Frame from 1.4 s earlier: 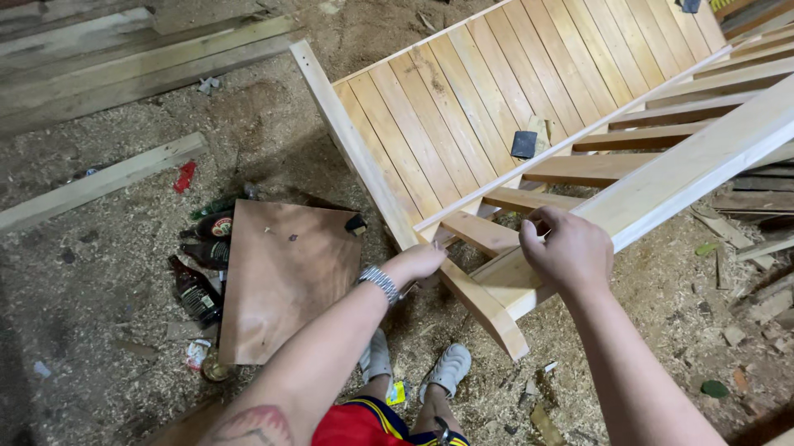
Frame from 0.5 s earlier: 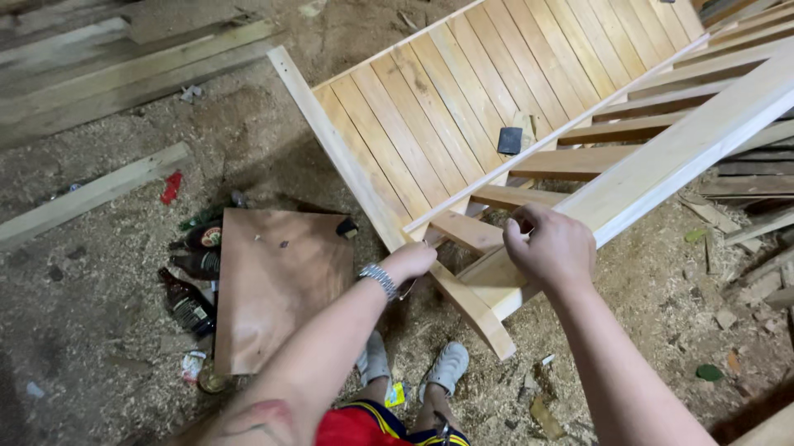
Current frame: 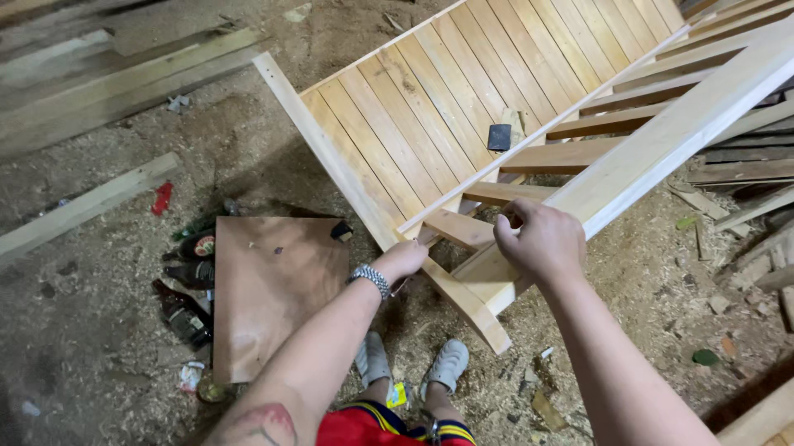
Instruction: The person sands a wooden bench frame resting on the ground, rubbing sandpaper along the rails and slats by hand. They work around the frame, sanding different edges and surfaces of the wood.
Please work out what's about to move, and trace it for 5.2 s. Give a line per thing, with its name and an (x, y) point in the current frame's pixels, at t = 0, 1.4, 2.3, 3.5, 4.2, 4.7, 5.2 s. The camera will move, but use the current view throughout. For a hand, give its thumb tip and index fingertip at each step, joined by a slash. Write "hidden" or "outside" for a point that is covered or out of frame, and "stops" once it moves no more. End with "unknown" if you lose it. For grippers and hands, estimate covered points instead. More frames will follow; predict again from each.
reddish sandpaper sheet with printed backing: (399, 284) hidden hidden (437, 270) (402, 265) (406, 263) (399, 266)
left hand: (428, 246)/(423, 258) (427, 251)/(428, 254) (425, 264)/(437, 258) (440, 265)/(447, 269) (417, 245)/(419, 244) (437, 228)/(434, 229) (415, 246)/(412, 245)
right hand: (501, 219)/(512, 217) (501, 219)/(511, 219) (502, 220)/(511, 222) (502, 220)/(510, 218) (492, 230)/(505, 221) (482, 247)/(495, 244) (462, 256)/(476, 250)

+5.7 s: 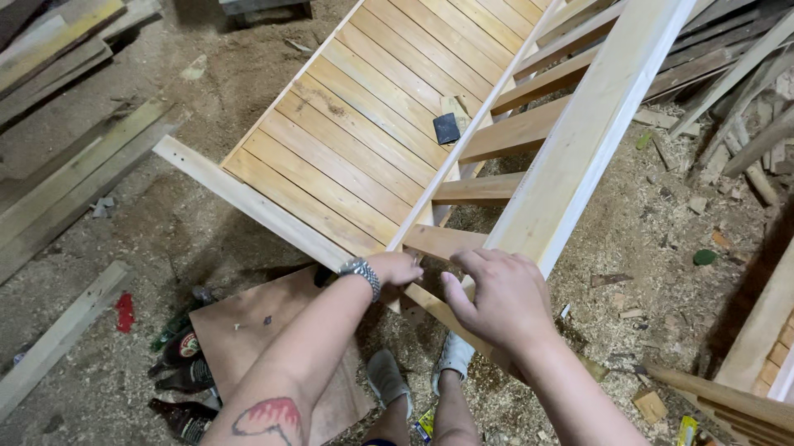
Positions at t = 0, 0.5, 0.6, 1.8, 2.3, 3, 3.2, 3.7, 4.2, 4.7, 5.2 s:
reddish sandpaper sheet with printed backing: (393, 299) (393, 300) (393, 301) hidden hidden (373, 266) (368, 264) (370, 265) (363, 268) (354, 270) (346, 273)
left hand: (422, 273)/(414, 278) (415, 274)/(403, 276) (414, 273)/(403, 277) (411, 282)/(411, 292) (419, 274)/(417, 276) (424, 284)/(415, 289) (420, 277)/(414, 284) (422, 277)/(414, 286) (434, 286)/(429, 304) (392, 272)/(413, 270) (387, 300)/(381, 261)
right hand: (447, 280)/(458, 267) (447, 281)/(456, 266) (447, 281)/(458, 268) (447, 278)/(459, 262) (445, 280)/(458, 264) (442, 279)/(455, 263) (443, 279)/(454, 262) (443, 278)/(457, 264) (443, 276)/(457, 266) (447, 271)/(458, 261) (453, 262)/(458, 254)

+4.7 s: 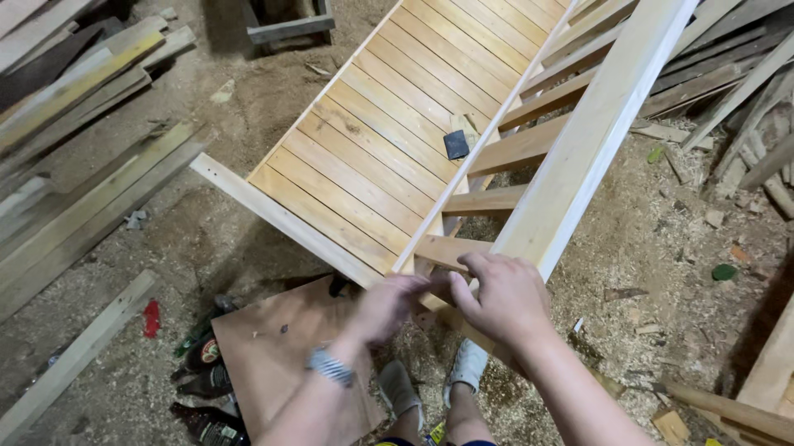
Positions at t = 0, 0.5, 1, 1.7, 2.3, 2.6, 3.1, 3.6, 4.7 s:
reddish sandpaper sheet with printed backing: (368, 280) (360, 282) (361, 281) (312, 252) (272, 222) (311, 248) (269, 216) (235, 180) (240, 190)
left hand: (404, 280)/(424, 279) (399, 308)/(393, 271) (401, 295)/(396, 262) (350, 257)/(355, 250) (313, 219)/(301, 195) (346, 249)/(332, 221) (312, 220)/(298, 203) (277, 186)/(249, 167) (278, 187)/(254, 167)
right hand: (455, 278)/(466, 269) (460, 269)/(466, 262) (460, 278)/(470, 263) (463, 280)/(472, 264) (408, 292)/(412, 270) (377, 256)/(374, 229) (388, 265)/(393, 248) (388, 267)/(394, 252) (374, 269)/(380, 258)

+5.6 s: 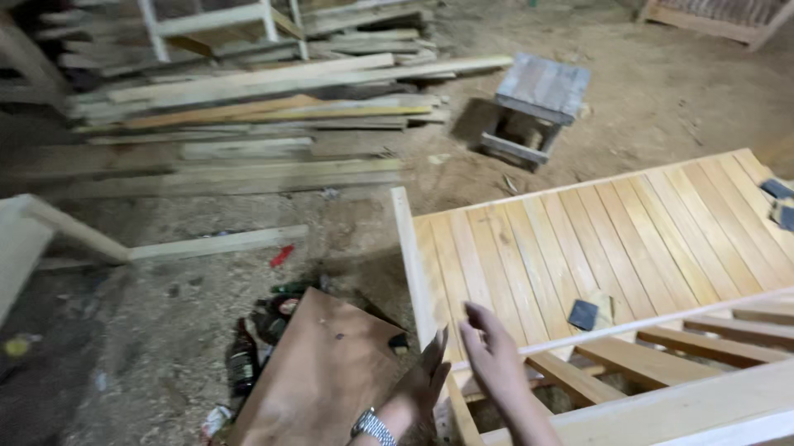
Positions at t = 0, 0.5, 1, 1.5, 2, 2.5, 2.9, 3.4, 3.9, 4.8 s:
reddish sandpaper sheet with printed backing: (439, 353) (520, 359) (595, 390) outside (601, 419) (523, 413) (523, 394) (525, 389) (637, 370) (603, 378)
left hand: (445, 367)/(442, 338) (479, 336)/(500, 336) (554, 386)/(547, 384) outside/(524, 443) (483, 406)/(474, 365) (438, 375)/(439, 359) (448, 384)/(446, 371) (447, 379)/(447, 368) (454, 397)/(446, 409) (480, 380)/(475, 384)
right hand: (464, 325)/(469, 307) (585, 358)/(588, 329) (614, 424)/(610, 390) outside/(542, 424) outside/(560, 404) outside/(471, 405) (498, 435)/(480, 404) (489, 426)/(477, 399) (603, 397)/(594, 378) (573, 409)/(563, 404)

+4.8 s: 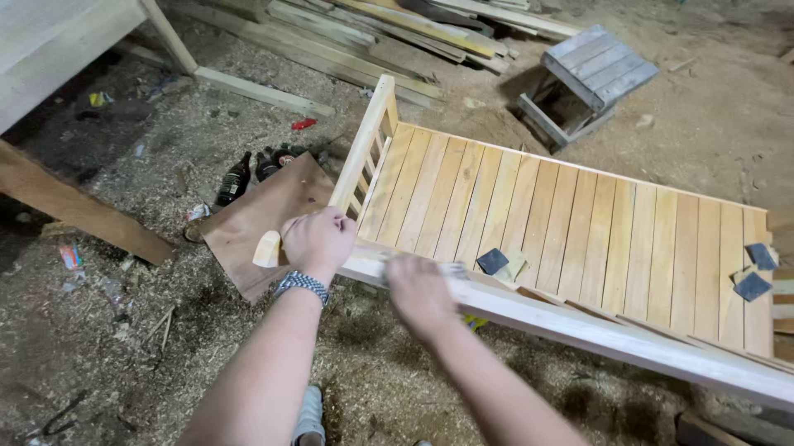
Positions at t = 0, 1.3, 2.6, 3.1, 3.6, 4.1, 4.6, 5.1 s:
reddish sandpaper sheet with printed backing: (440, 273) (486, 284) (485, 368) (454, 335) (463, 350) (373, 320) (449, 357) (437, 338)
left hand: (345, 220)/(343, 227) (345, 218)/(344, 223) (387, 285)/(397, 278) (375, 299)/(387, 274) (382, 302)/(394, 279) (383, 303)/(394, 288) stops
right hand: (402, 278)/(400, 276) (426, 270)/(444, 279) (463, 393)/(500, 381) (401, 322)/(430, 326) (428, 337)/(458, 316) (337, 312)/(364, 290) (415, 349)/(444, 333) (377, 328)/(432, 319)

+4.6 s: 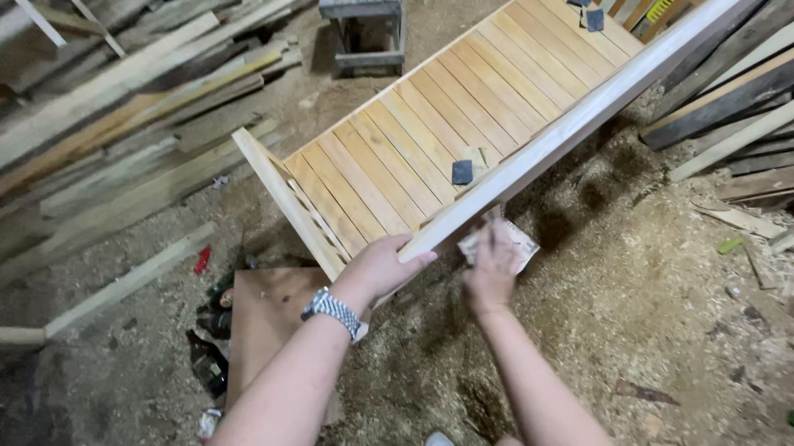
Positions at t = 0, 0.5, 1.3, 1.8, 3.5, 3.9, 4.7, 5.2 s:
reddish sandpaper sheet with printed backing: (501, 245) (482, 243) (426, 289) (424, 299) (457, 279) (418, 302) (372, 331) (374, 325)
left hand: (432, 258)/(419, 248) (433, 257)/(421, 244) (428, 258)/(420, 248) (427, 255)/(416, 248) (424, 245)/(411, 241) (426, 243)/(410, 238) (410, 228)/(410, 223) (365, 253)/(372, 253)
right hand: (477, 269)/(479, 237) (441, 288)/(463, 238) (393, 328)/(370, 303) (394, 317)/(379, 279) (447, 283)/(466, 262) (384, 312)/(392, 274) (373, 354)/(367, 301) (381, 348)/(364, 298)

